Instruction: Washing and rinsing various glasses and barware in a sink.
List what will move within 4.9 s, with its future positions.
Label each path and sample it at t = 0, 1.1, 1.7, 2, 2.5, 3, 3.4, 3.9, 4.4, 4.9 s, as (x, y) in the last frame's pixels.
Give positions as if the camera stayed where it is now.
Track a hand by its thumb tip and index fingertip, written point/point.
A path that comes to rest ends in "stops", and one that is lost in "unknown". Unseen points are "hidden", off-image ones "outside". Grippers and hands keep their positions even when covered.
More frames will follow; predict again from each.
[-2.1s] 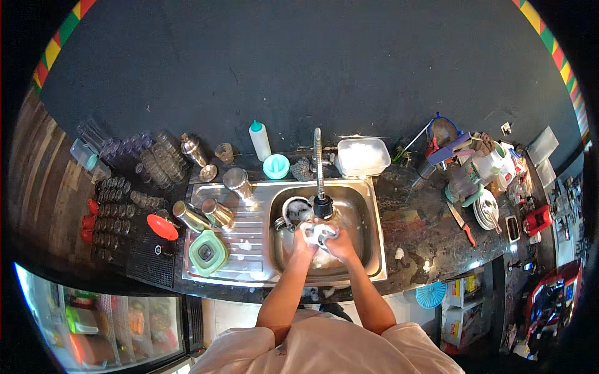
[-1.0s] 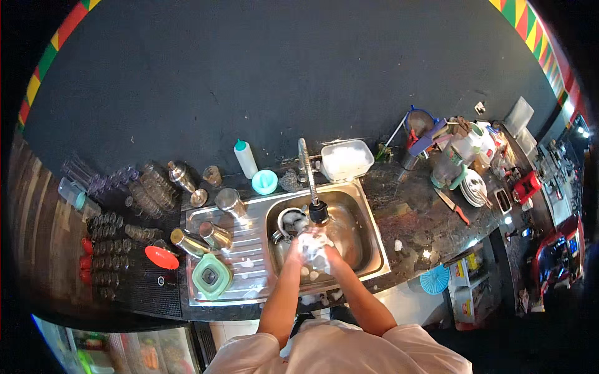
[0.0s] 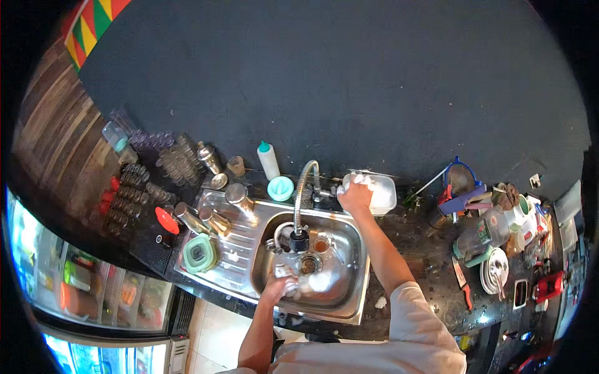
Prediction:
clear drinking glass: (285, 279) (288, 251) (279, 253) (288, 255) (308, 258) (310, 258) (306, 251) (310, 265) (307, 257) (308, 255)
gray soapy scrubbing pad: (357, 182) (357, 199) stops
left hand: (295, 279)/(292, 270) (294, 260)/(294, 250) (290, 264)/(289, 254) (300, 264)/(296, 254) (310, 247)/(311, 249) (304, 242)/(309, 247) (298, 229)/(305, 232) (303, 256)/(312, 258) (313, 267)/(313, 254) (316, 264)/(315, 249)
right hand: (338, 194)/(346, 183) (305, 237)/(303, 242) (316, 250)/(314, 249) (312, 238)/(303, 237) (335, 263)/(331, 260) (336, 262)/(331, 261) (348, 265)/(344, 265) (340, 266)/(337, 264) (339, 264)/(337, 263) (351, 274)/(350, 273)

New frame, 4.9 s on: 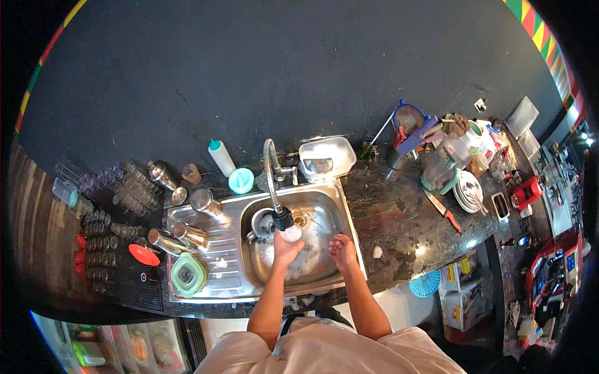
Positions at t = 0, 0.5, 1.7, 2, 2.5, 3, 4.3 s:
clear drinking glass: (291, 234) (291, 237) (290, 244) (292, 243) (294, 246) (291, 247) (273, 250)
left hand: (302, 239)/(295, 226) (287, 226)/(295, 226) (305, 248)/(292, 237) (306, 248)/(296, 239) (286, 235)/(295, 236) (287, 242)/(295, 235) (282, 258)/(270, 240)
right hand: (338, 237)/(336, 237) (333, 241)/(330, 241) (319, 234)/(314, 235) (321, 231)/(316, 232) (326, 235)/(322, 237) (325, 236)/(322, 236) (284, 232)/(284, 234)

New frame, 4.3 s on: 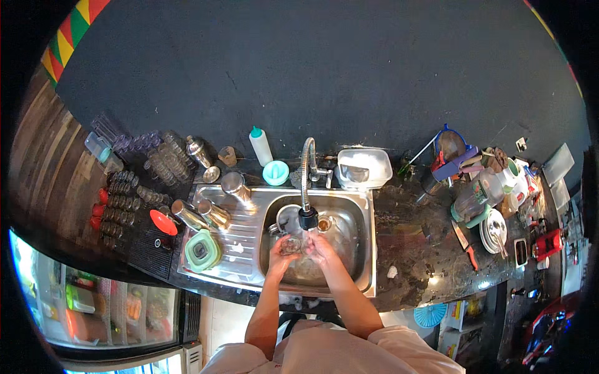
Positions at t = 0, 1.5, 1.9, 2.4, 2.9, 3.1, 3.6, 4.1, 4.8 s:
clear drinking glass: (291, 247) (312, 247) (313, 248) (200, 218) (150, 192) (160, 196) stops
small glass with amber residue: (324, 225) (324, 225) (324, 225) (324, 225) (324, 225) (324, 225) (324, 225) (329, 237) (313, 243)
left hand: (299, 256)/(291, 237) (315, 256)/(312, 253) (311, 251)/(315, 259) (186, 222)/(197, 218) (153, 193)/(144, 186) (160, 200)/(156, 190) (165, 198)/(165, 185) (163, 214)/(160, 205) (324, 251)/(312, 237)
right hand: (307, 231)/(306, 233) (323, 174)/(318, 177) (332, 176)/(330, 175) (350, 216)/(345, 216) (320, 250)/(319, 248) (320, 259)/(321, 258) (316, 266)/(317, 266) (325, 241)/(336, 234) (317, 243)/(320, 237)

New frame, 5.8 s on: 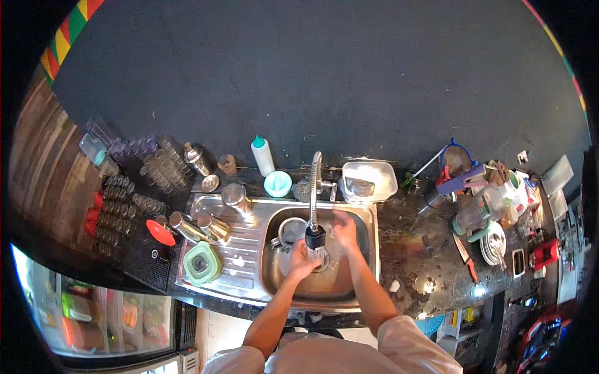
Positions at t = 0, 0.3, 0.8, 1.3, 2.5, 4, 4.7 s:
small glass with amber residue: (314, 255) (315, 259) (307, 272) (314, 262) (305, 278) (288, 265) (315, 268)
left hand: (321, 260)/(314, 241) (323, 265)/(319, 248) (309, 262)/(314, 267) (320, 263)/(318, 251) (312, 269)/(309, 273) (282, 253)/(295, 256) (312, 250)/(317, 254)
right hand: (335, 226)/(333, 213) (331, 254)/(326, 249) (327, 253)/(318, 254) (346, 245)/(339, 246) (340, 253)/(339, 250) (294, 278)/(297, 268) (338, 274)/(337, 277)

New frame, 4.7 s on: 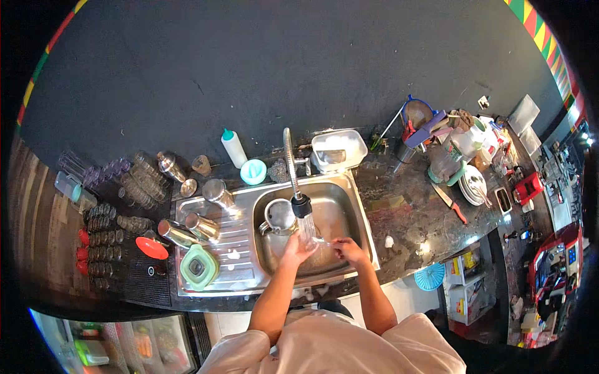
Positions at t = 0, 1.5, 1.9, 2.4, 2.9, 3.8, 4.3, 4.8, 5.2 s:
small glass with amber residue: (308, 243) (289, 250) (296, 247) (290, 250) (295, 248) (289, 240) (298, 240) stops
gray soapy scrubbing pad: (330, 156) (330, 156) (326, 155) (337, 147) (326, 223) (310, 255) (309, 251) (310, 250) (302, 255)
chrome tap handle: (308, 165) (300, 155) (307, 156) stops
left hand: (301, 227)/(307, 230) (297, 246)/(291, 241) (301, 252)/(295, 236) (297, 254)/(289, 241) (305, 252)/(300, 241) (292, 234)/(291, 230) (294, 227)/(297, 226) (302, 229)/(306, 231) (298, 233)/(302, 227)
right hand: (331, 244)/(331, 247) (296, 149)/(297, 142) (325, 160)/(325, 151) (333, 147)/(331, 141) (330, 207)/(322, 207) (305, 250)/(300, 244) (307, 242)/(305, 238) (310, 246)/(305, 246) (305, 245)/(302, 242)

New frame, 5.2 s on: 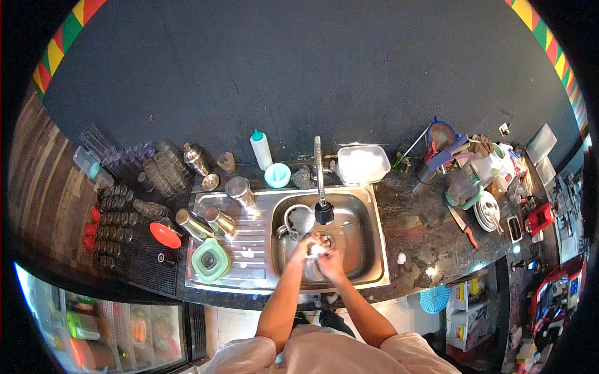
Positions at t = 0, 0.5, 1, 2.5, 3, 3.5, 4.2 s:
gray soapy scrubbing pad: (316, 262) (323, 263) (326, 260) (329, 238) (321, 253) (319, 236) (327, 240)
left hand: (315, 240)/(319, 234) (316, 240)/(320, 238) (320, 233)/(324, 235) (314, 235)/(324, 235) (308, 239)/(311, 246) (293, 237)/(316, 243) (305, 243)/(315, 239)
right hand: (320, 252)/(317, 249) (323, 251)/(318, 249) (328, 252)/(325, 246) (328, 237)/(338, 231) (327, 239)/(320, 240) (314, 244)/(323, 232) (326, 238)/(331, 234)

